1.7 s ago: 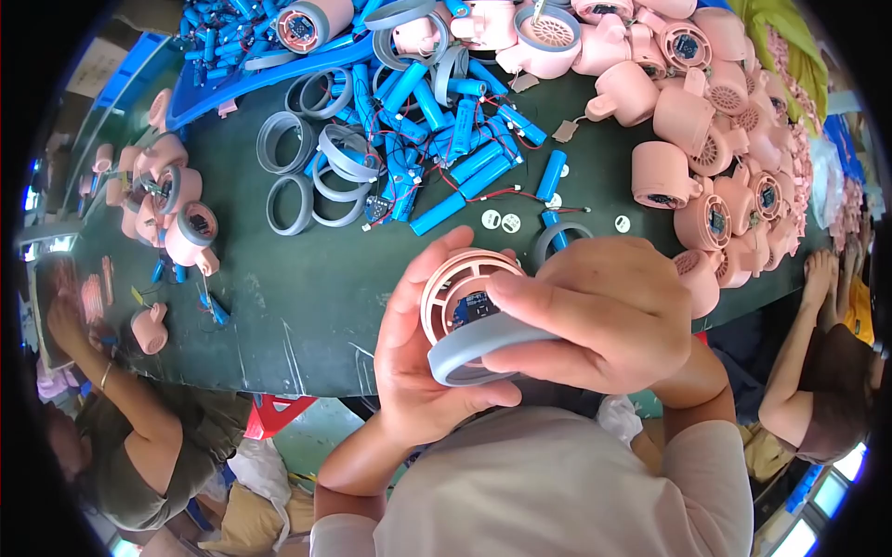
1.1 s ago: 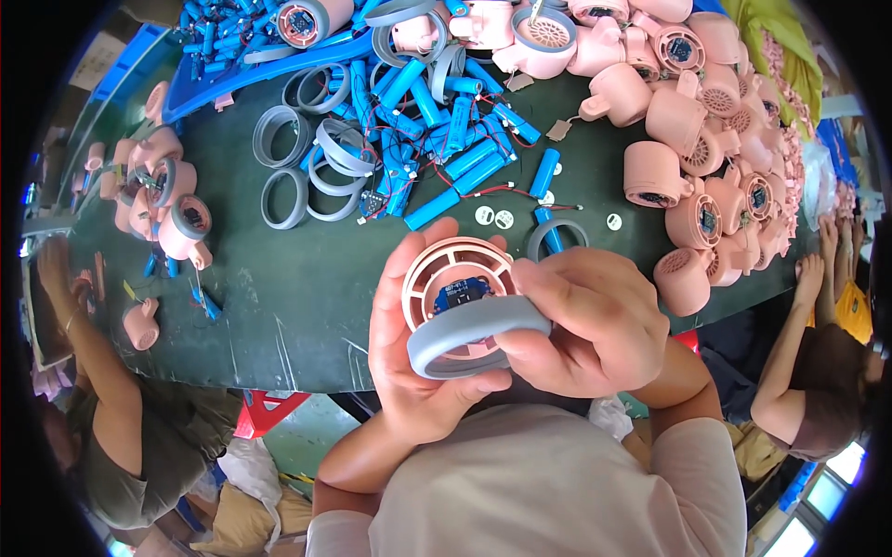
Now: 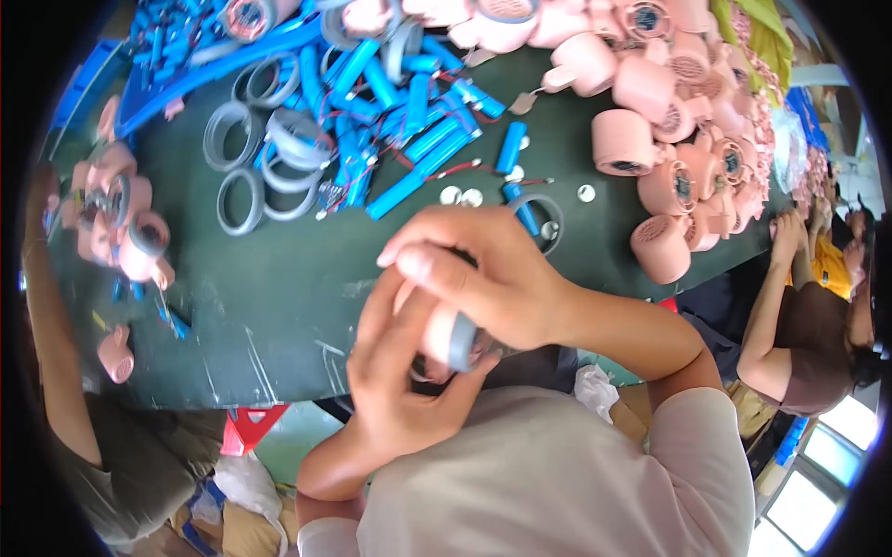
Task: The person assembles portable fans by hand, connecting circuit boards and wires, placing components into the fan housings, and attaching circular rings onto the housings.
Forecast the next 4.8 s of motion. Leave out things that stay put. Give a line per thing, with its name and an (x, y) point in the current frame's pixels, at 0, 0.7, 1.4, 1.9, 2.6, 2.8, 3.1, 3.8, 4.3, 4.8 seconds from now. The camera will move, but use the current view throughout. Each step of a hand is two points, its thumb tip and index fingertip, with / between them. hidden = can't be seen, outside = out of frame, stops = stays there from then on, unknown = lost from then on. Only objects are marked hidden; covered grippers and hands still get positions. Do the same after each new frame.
pink fan housing: (439, 323) (381, 262) (394, 248) (394, 248) (394, 248) (394, 248) (394, 248) (210, 305) (171, 281) (171, 281)
gray plastic ring: (467, 334) (380, 260) (393, 248) (393, 248) (393, 248) (393, 248) (393, 248) (196, 308) (158, 284) (158, 284)
blue battery with wires: (523, 210) (523, 210) (522, 270) (520, 315) hidden hidden hidden (272, 353) (216, 304) (216, 304)
pink fan housing: (623, 142) (623, 142) (623, 142) (623, 142) (623, 142) (623, 142) (623, 142) (600, 219) (415, 277) (404, 261)
blue battery with wires: (511, 148) (511, 148) (511, 148) (511, 148) (511, 148) (511, 148) (511, 148) (511, 148) (511, 148) (433, 164)
left hand: (479, 359)/(435, 276) (373, 330)/(307, 262) (344, 342)/(344, 333) (420, 311)/(428, 267) (426, 335)/(406, 314) (422, 332)/(416, 320) (420, 335)/(413, 327) (224, 329)/(233, 309) (443, 377)/(433, 359) (438, 385)/(443, 367)
right hand: (419, 265)/(400, 255) (569, 193)/(565, 178) (545, 213)/(549, 204) (469, 335)/(465, 320) (452, 322)/(438, 309) (446, 324)/(436, 304) (453, 349)/(431, 315) (596, 250)/(609, 156) (488, 233)/(477, 208) (459, 168)/(462, 159)

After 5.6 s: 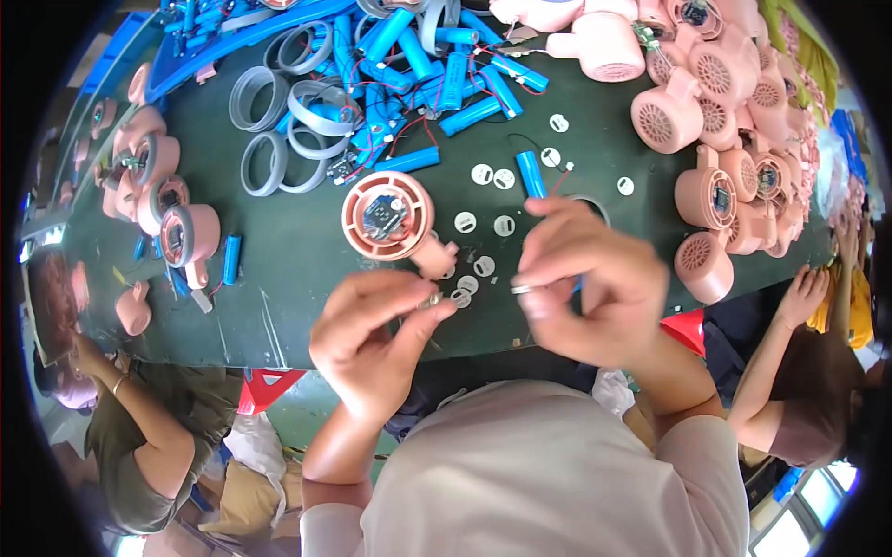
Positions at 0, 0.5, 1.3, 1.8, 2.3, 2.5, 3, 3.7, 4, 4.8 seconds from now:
pink fan housing: (387, 216) (392, 215) (413, 246) (402, 247) (454, 252) (446, 263) (451, 297) (198, 230) (165, 238) (165, 238)
gray plastic ring: (583, 220) (583, 220) (615, 211) (579, 216) (478, 277) (462, 296) (454, 302) (207, 230) (154, 240) (154, 240)
blue battery with wires: (574, 285) (535, 297) (474, 314) (474, 314) hidden hidden hidden (263, 368) (196, 275) (196, 275)
pink fan housing: (704, 266) (704, 266) (704, 266) (704, 266) (704, 266) (704, 266) (704, 266) (704, 266) (623, 302) (470, 288)
left hand: (439, 307)/(421, 284) (440, 300)/(441, 276) (439, 285)/(384, 197) (465, 310)/(352, 190) (510, 345)/(411, 192) (504, 361)/(407, 190) (498, 376)/(417, 217) (207, 256)/(168, 213) (506, 354)/(531, 299) (396, 236)/(409, 211)
right hand: (526, 293)/(524, 281) (466, 287)/(458, 279) (687, 211)/(584, 138) (644, 198)/(534, 137) (482, 281)/(486, 206) (465, 296)/(456, 221) (479, 298)/(478, 227) (677, 245)/(724, 198) (604, 313)/(630, 273) (522, 216)/(539, 148)

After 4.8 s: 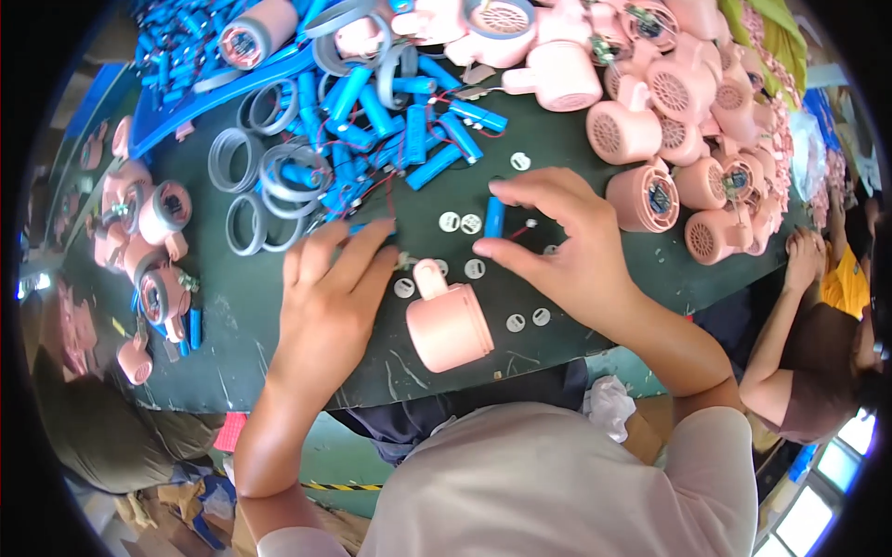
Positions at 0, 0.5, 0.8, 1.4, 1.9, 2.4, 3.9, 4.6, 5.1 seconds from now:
pink fan housing: (449, 326) (461, 344) (454, 337) (433, 338) (442, 339) (427, 344) (362, 339) (421, 256) (415, 295)
blue battery with wires: (495, 217) (476, 220) (514, 267) hidden hidden (405, 278) hidden hidden hidden
gray plastic ring: hidden hidden hidden hidden hidden hidden (569, 190) (478, 262) (436, 328)
left hand: (375, 282)/(385, 259) (358, 348)/(357, 330) (381, 296)/(365, 263) (383, 298)/(385, 286) (391, 297)/(383, 285) (326, 313)/(318, 285) (416, 366)/(318, 286) (488, 363)/(337, 231) (470, 384)/(359, 236)
right hand: (490, 255)/(500, 189) (487, 235)/(481, 216) (457, 252)/(451, 247) (417, 311)/(401, 283) (424, 306)/(417, 282) (395, 232)/(362, 193) (566, 175)/(504, 196) (483, 233)/(465, 156) (453, 314)/(444, 253)

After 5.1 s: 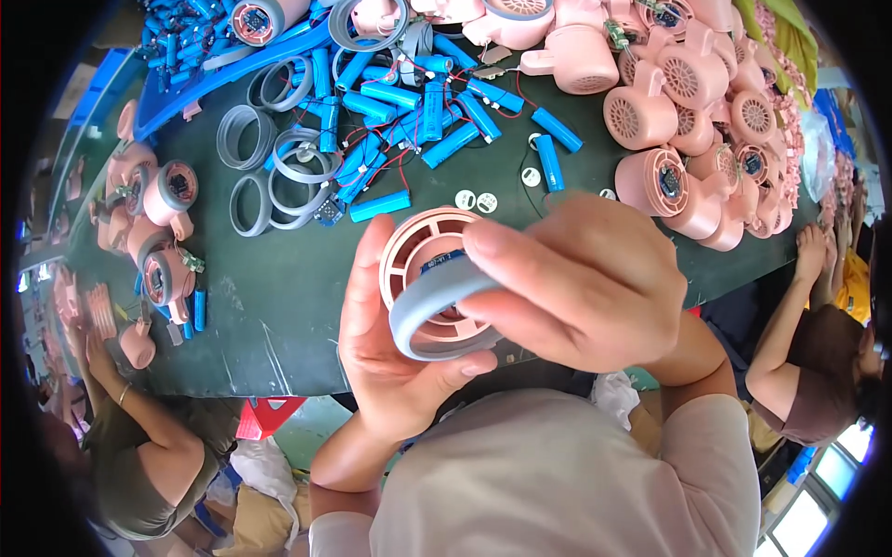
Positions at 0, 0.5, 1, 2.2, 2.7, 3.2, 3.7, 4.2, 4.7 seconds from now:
pink fan housing: (436, 272) (437, 284) (439, 289) (166, 257) stops
gray plastic ring: (453, 309) (457, 318) (458, 334) (171, 246) stops
pink fan housing: (652, 182) (652, 182) (652, 182) (653, 181) (380, 325) (321, 278) (395, 280) hidden hidden
gray plastic ring: (304, 155) (304, 155) (304, 155) (304, 155) (304, 155) (399, 103) (401, 349) (375, 329) (380, 339)
left hand: (492, 366)/(377, 211) (497, 394)/(351, 216) (504, 407)/(357, 214) (263, 248)/(252, 208) (436, 352)/(327, 304) (273, 337)/(283, 227) (478, 391)/(359, 221) (468, 395)/(381, 246) (471, 395)/(396, 252)
right hand: (477, 292)/(477, 224) (466, 295)/(495, 235) (481, 324)/(518, 252) (640, 201)/(653, 151) (382, 329)/(365, 258) (398, 74)/(365, 45) (398, 359)/(356, 300) (416, 357)/(390, 330) (416, 356)/(398, 342)

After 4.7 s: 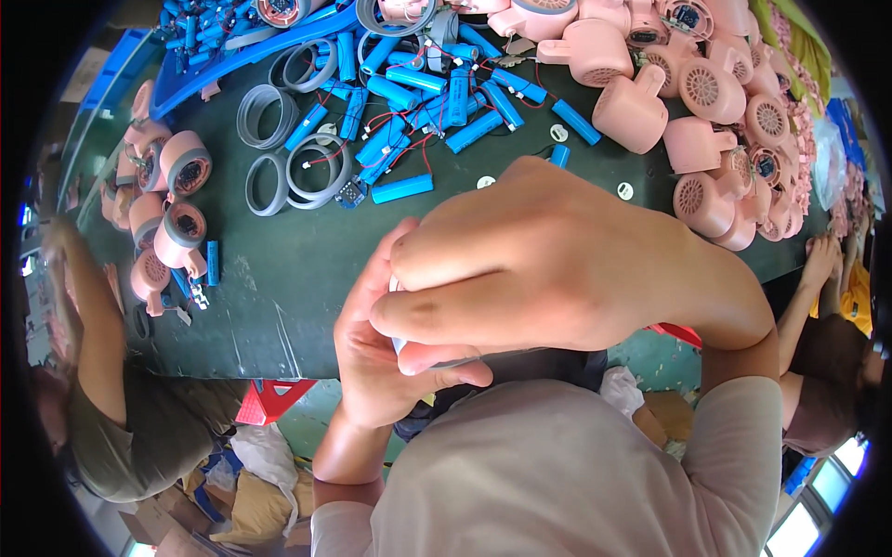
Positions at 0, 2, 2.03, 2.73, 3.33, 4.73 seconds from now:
pink fan housing: hidden (389, 233) (391, 232) (202, 223) stops
gray plastic ring: (399, 317) (383, 233) (385, 233) (191, 223) stops
blue battery with wires: (559, 156) (592, 152) (592, 149) (531, 293) (519, 315) (202, 290)
pink fan housing: (630, 113) (630, 113) (630, 113) (630, 113) (630, 113) (491, 308)
blue battery with wires: (576, 121) (576, 121) (576, 121) (576, 121) (576, 121) (512, 84)
left hand: (486, 379)/(414, 235) (381, 337)/(379, 332) (379, 340)/(381, 334) (441, 305)/(428, 271) (441, 314)/(433, 295) (384, 318)/(391, 295)
right hand: (437, 333)/(419, 319) (633, 190)/(635, 181) (632, 184)/(632, 175) (476, 290)/(473, 276) (466, 312)/(458, 298) (542, 80)/(546, 82)

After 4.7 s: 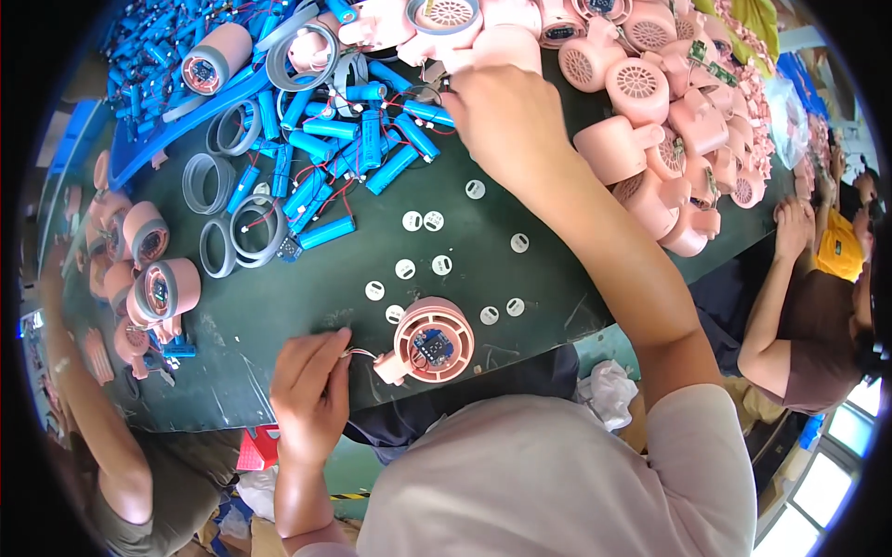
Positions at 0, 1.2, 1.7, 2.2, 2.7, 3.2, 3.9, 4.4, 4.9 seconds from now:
pink fan housing: (433, 340) (381, 257) (387, 257) (385, 252) (419, 257) (330, 308) (385, 284) (399, 298) (404, 307)
blue battery with wires: (429, 113) hidden hidden (379, 328) (379, 328) (406, 329) (404, 330) hidden hidden
gray plastic ring: (258, 227) (258, 227) (258, 227) (258, 227) (303, 135) (456, 164) (431, 268) (389, 342) (401, 326)
left hand: (342, 360)/(343, 338) (392, 349)/(371, 331) (393, 334)/(389, 313) (366, 356)/(370, 332) (421, 305)/(352, 242) (372, 337)/(283, 270) (446, 361)/(327, 243) (452, 387)/(333, 255) (440, 368)/(375, 292)
right hand: (459, 102)/(464, 103) (430, 341)/(412, 322) (424, 329)/(410, 315) (371, 277)/(335, 268) (341, 60)/(282, 110) (507, 114)/(494, 163) (428, 257)/(408, 207) (384, 339)/(376, 281) (389, 354)/(354, 192)

